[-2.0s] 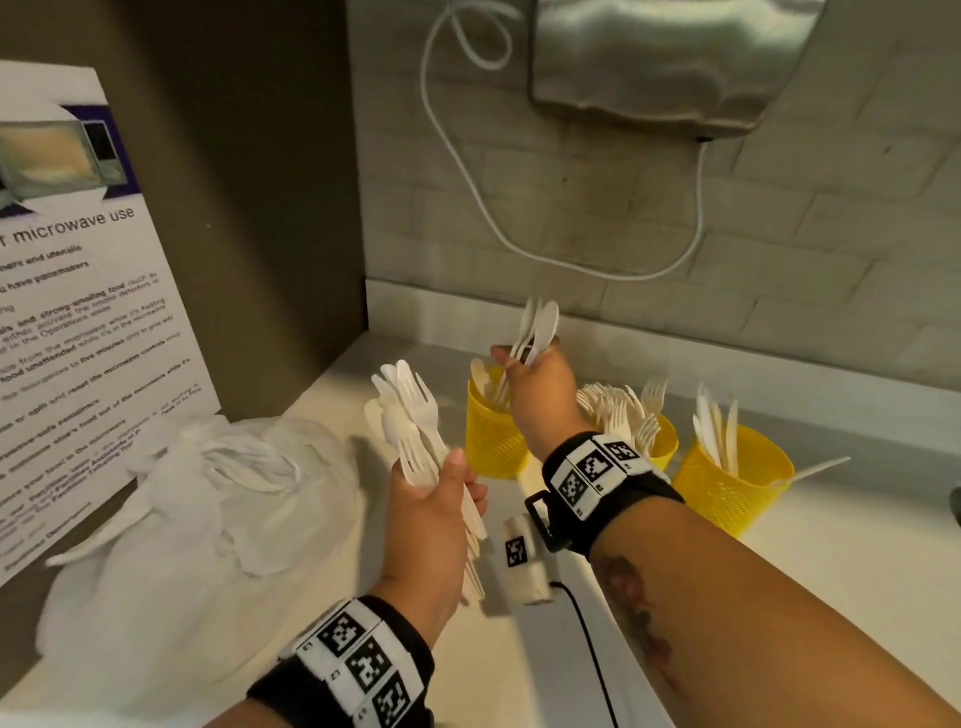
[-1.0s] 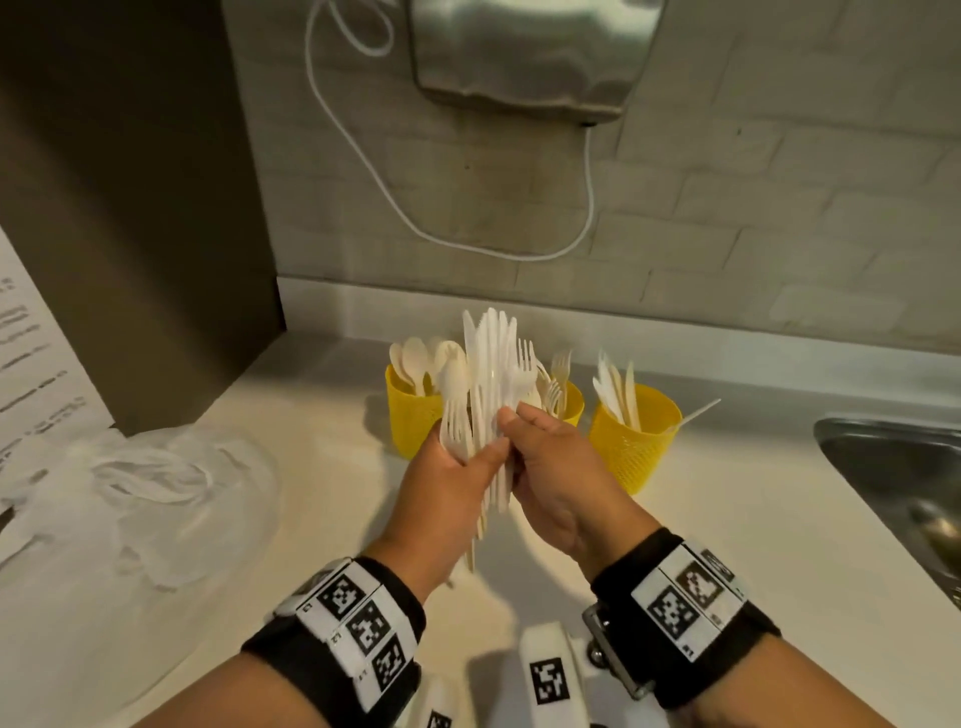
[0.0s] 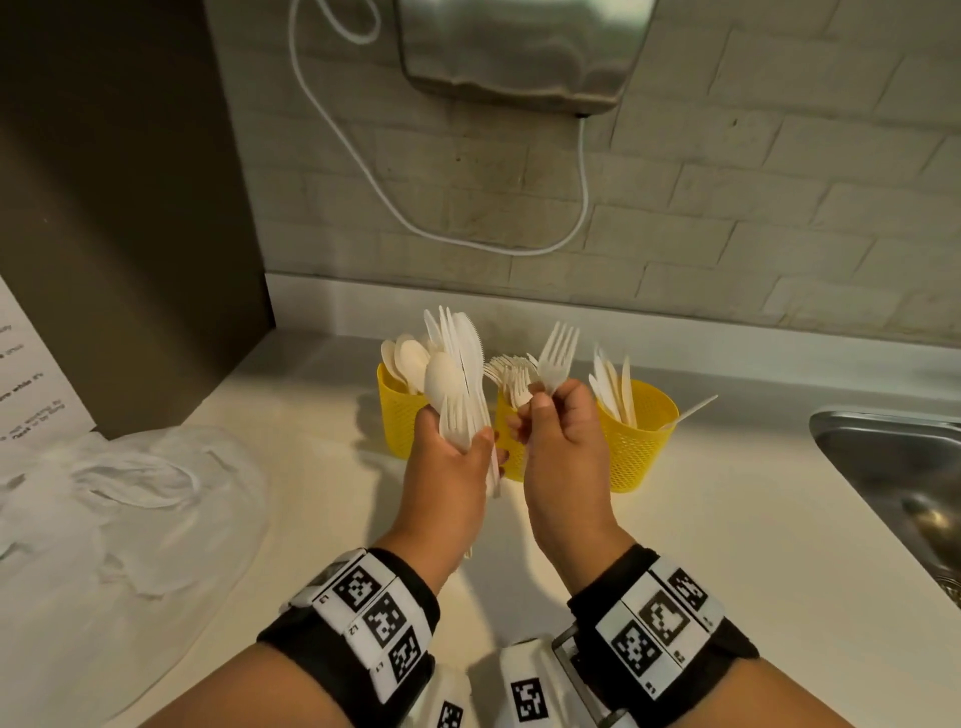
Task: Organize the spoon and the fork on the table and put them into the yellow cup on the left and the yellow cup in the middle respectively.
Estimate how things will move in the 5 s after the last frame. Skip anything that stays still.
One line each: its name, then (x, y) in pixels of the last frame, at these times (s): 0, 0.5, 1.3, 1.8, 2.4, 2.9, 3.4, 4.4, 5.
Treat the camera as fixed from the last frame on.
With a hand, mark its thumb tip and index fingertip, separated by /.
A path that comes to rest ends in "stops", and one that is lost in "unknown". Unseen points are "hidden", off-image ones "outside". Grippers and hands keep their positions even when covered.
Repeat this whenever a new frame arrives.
bundle of mixed white plastic cutlery: (458, 398) (434, 385) (427, 391) (431, 389) (476, 404) (463, 413) (458, 418) (483, 423) (471, 407)
small bunch of white plastic forks: (553, 375) (474, 420) (598, 305) (547, 370) (547, 370) hidden hidden hidden hidden
bunch of white plastic knives: hidden hidden hidden hidden hidden (514, 401) (523, 406) (628, 378) (627, 383)
left hand: (490, 422)/(466, 399) (433, 397)/(478, 391) (463, 422)/(443, 393) (467, 420)/(449, 390) (487, 441)/(499, 388) (488, 422)/(490, 383) (494, 431)/(492, 396) (516, 445)/(521, 434) (474, 420)/(523, 418)
right hand: (533, 396)/(522, 397) (448, 430)/(436, 418) (585, 341)/(578, 298) (548, 368)/(561, 318) (464, 400)/(457, 399) (491, 398)/(476, 391) (486, 411)/(479, 394) (608, 364)/(669, 342) (476, 433)/(478, 446)

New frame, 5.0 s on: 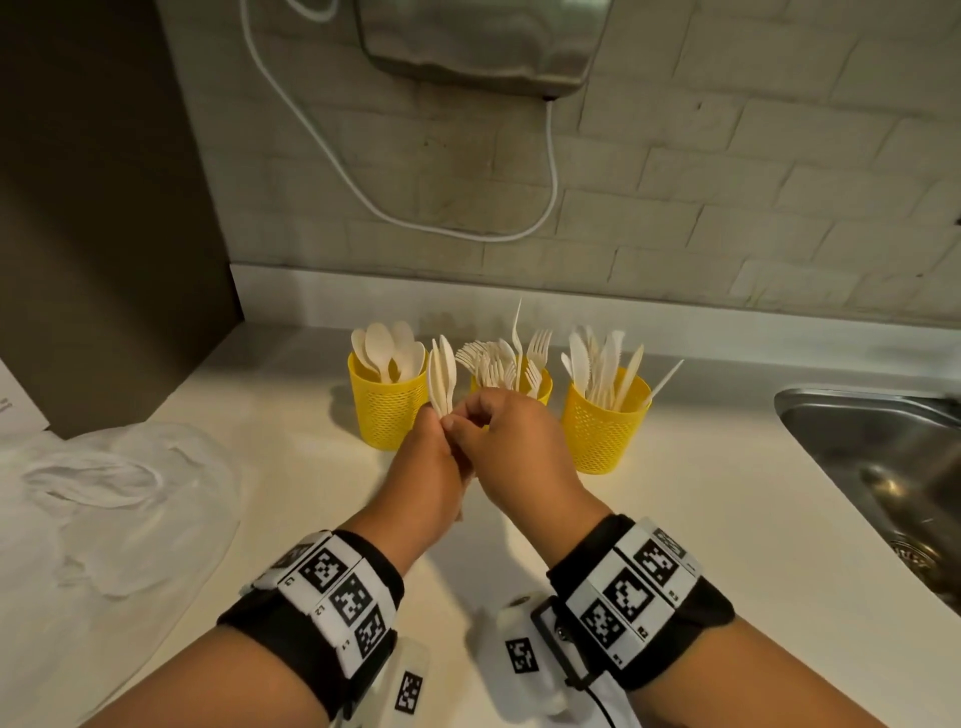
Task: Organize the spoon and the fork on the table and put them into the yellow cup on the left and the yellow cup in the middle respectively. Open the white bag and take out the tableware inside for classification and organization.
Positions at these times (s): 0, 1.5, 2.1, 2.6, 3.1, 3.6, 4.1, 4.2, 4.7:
white cloth drawstring bag: (99, 552) (99, 552) (99, 552) (99, 552) (99, 552) (99, 552) (102, 577) (115, 576) (183, 547)
bundle of mixed white plastic cutlery: (443, 393) (463, 376) (476, 363) hidden hidden hidden hidden hidden hidden
left hand: (446, 406)/(495, 402) (489, 395)/(487, 412) (477, 380)/(486, 390) unknown
right hand: (447, 418)/(450, 431) (617, 385)/(625, 374) (449, 397)/(469, 423) unknown

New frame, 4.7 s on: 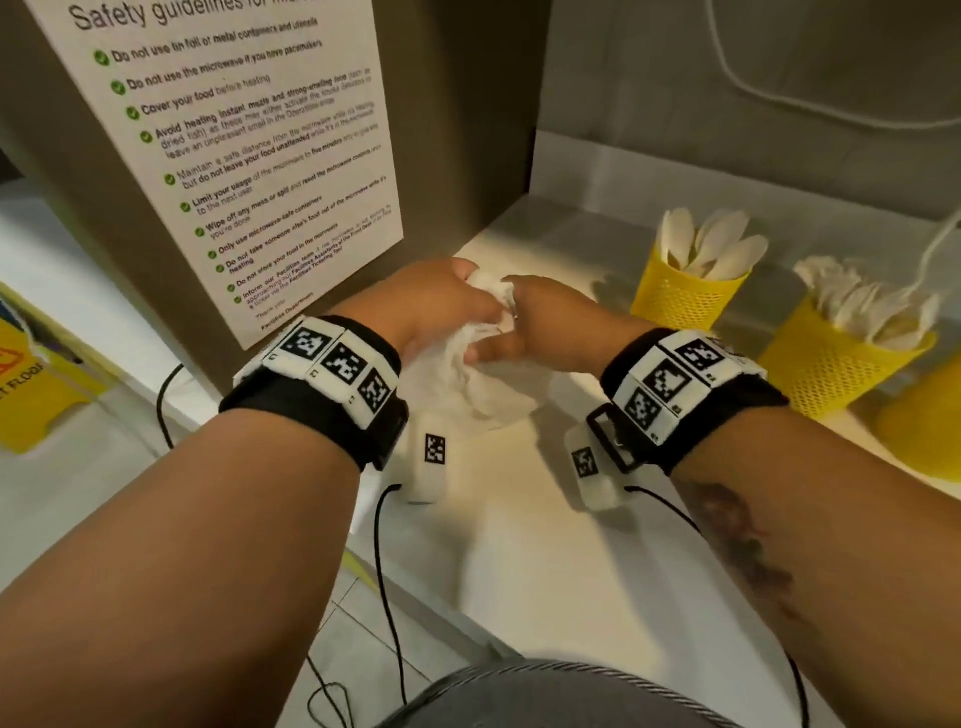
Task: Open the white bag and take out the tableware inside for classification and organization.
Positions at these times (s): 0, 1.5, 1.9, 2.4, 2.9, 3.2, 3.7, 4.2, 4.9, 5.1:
white cloth drawstring bag: (473, 368) (763, 497) (782, 486) (752, 529) (749, 524) (734, 520) (739, 522) (729, 520) (727, 503) (735, 511)
left hand: (505, 316)/(501, 304) (851, 408)/(839, 372) (752, 371)/(698, 348) (835, 455)/(904, 417) (731, 493)/(783, 442) (775, 418)/(791, 409) (752, 443)/(765, 421) (625, 501)/(690, 371) (660, 494)/(713, 401) (669, 505)/(722, 396)
right hand: (459, 357)/(479, 326) (820, 407)/(842, 377) outside (837, 480)/(784, 448) (866, 503)/(854, 378) (838, 509)/(834, 384) (853, 480)/(818, 416) (870, 655)/(839, 486) (838, 552)/(848, 486) (928, 625)/(890, 488)

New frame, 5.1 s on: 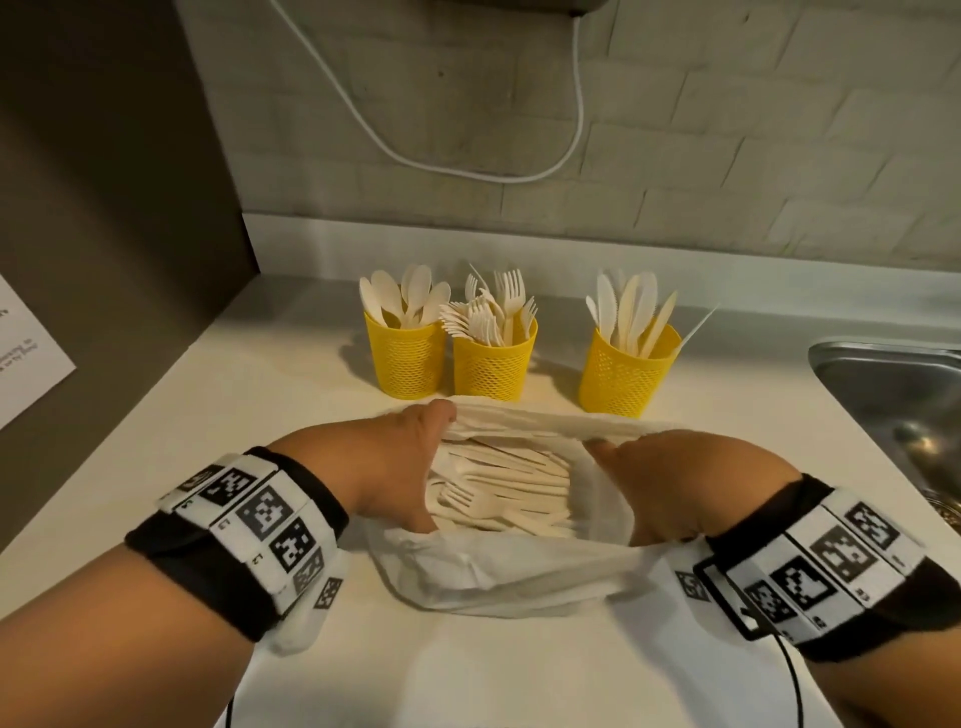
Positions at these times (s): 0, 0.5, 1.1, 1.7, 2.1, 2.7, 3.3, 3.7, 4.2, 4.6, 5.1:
white cloth drawstring bag: (503, 513) (507, 510) (506, 504) (509, 510) (494, 517) (487, 523) (502, 507) (491, 518) (507, 483) (508, 488) (494, 481)
yellow mesh cup of forks: (493, 362) (493, 362) (493, 362) (519, 351) (512, 347) stops
large handful of mixed white plastic cutlery: hidden hidden hidden hidden hidden (476, 484) (503, 463) (467, 481) (507, 404) (596, 301) (567, 202)
left hand: (435, 542)/(457, 423) (463, 534)/(467, 396) (481, 411)/(460, 373) (511, 440)/(504, 369) (407, 564)/(458, 426) (447, 535)/(471, 404) (444, 354)/(458, 406) (479, 421)/(474, 423) (442, 402)/(438, 411) (444, 455)/(447, 421) (463, 234)/(550, 271)
right hand: (628, 544)/(586, 449) (536, 506)/(524, 455) (557, 512)/(512, 473) (526, 526)/(502, 462) (530, 540)/(514, 453) (511, 542)/(513, 477) (555, 463)/(552, 452) (489, 525)/(488, 477) (541, 448)/(541, 415) (562, 350)/(552, 335) (491, 262)/(491, 243)

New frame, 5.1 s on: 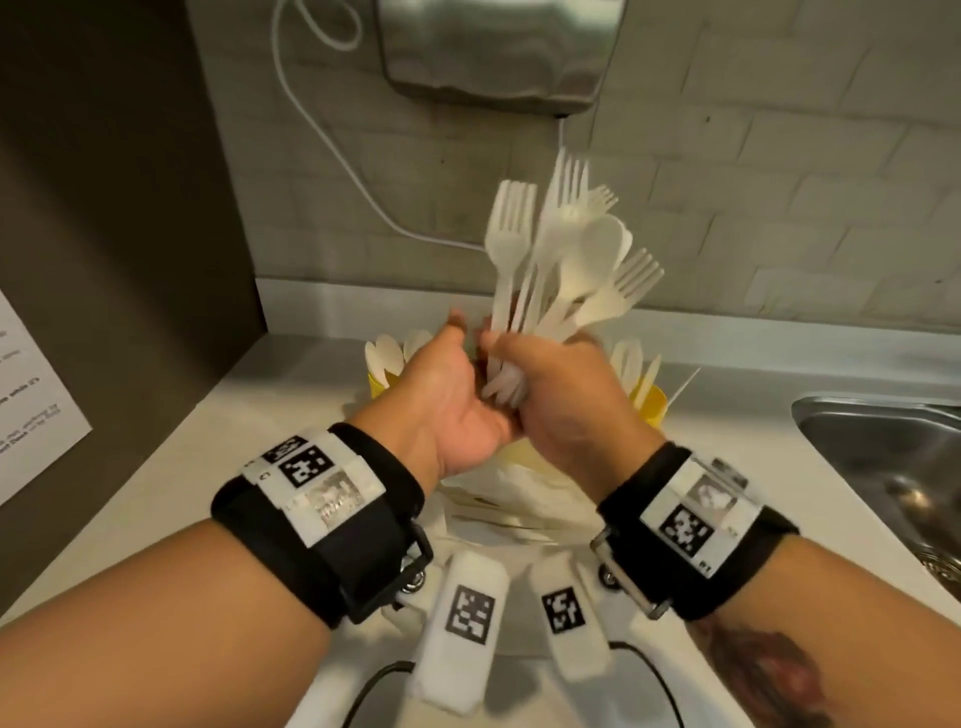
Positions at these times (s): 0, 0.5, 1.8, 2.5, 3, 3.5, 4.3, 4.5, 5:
large handful of mixed white plastic cutlery: (556, 285) (506, 351) (472, 366) (439, 370) (417, 377) (424, 376) (447, 381) (444, 380) (451, 381)
few white plastic forks: hidden hidden (594, 303) (503, 318) (566, 302) (511, 376) hidden hidden hidden
few white plastic spoons: hidden hidden hidden hidden hidden hidden (517, 357) (542, 326) (494, 343)
left hand: (463, 310)/(542, 341) (562, 395)/(540, 388) (507, 375)/(513, 379) (483, 398)/(491, 380) (450, 386)/(454, 382) (460, 386)/(464, 379) (484, 399)/(492, 377) (482, 398)/(491, 384) (486, 423)/(506, 371)
right hand: (488, 338)/(488, 319) (472, 450)/(461, 437) (604, 302)/(583, 311) (465, 323)/(467, 346) (553, 324)/(538, 305) (523, 358)/(534, 292) (515, 345)/(495, 360) (524, 328)/(512, 355) (466, 367)/(488, 387)

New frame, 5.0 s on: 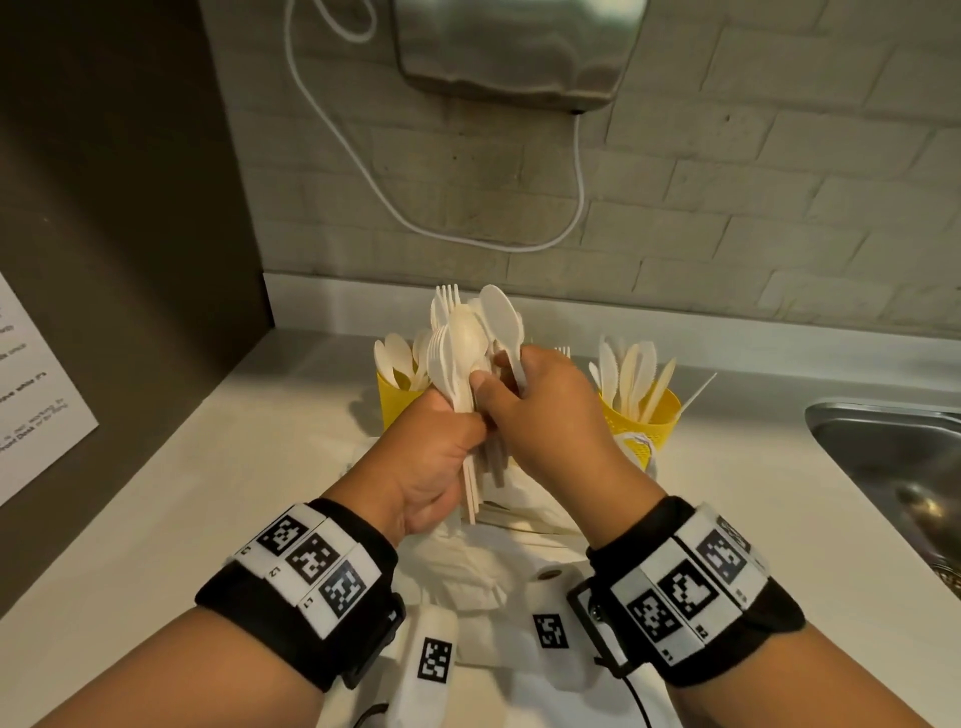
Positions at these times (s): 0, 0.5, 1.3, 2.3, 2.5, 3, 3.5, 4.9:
large handful of mixed white plastic cutlery: (463, 383) (464, 379) (458, 371) (466, 364) (469, 369) (477, 369) (389, 402) (349, 406)
few white plastic spoons: (508, 345) (503, 348) (524, 343) (553, 352) (558, 358) (566, 368) (551, 275) (408, 344)
left hand: (498, 427)/(519, 373) (498, 426)/(520, 375) (490, 384)/(504, 357) (489, 363)/(511, 349) (490, 359)/(520, 351) (508, 367)/(535, 360) (412, 382)/(424, 388) (378, 392)/(381, 380)
right hand: (478, 369)/(501, 390) (471, 377)/(482, 400) (505, 355)/(489, 363) (492, 375)/(496, 355) (497, 381)/(502, 361) (515, 384)/(513, 385) (514, 283)/(515, 279) (418, 352)/(429, 348)

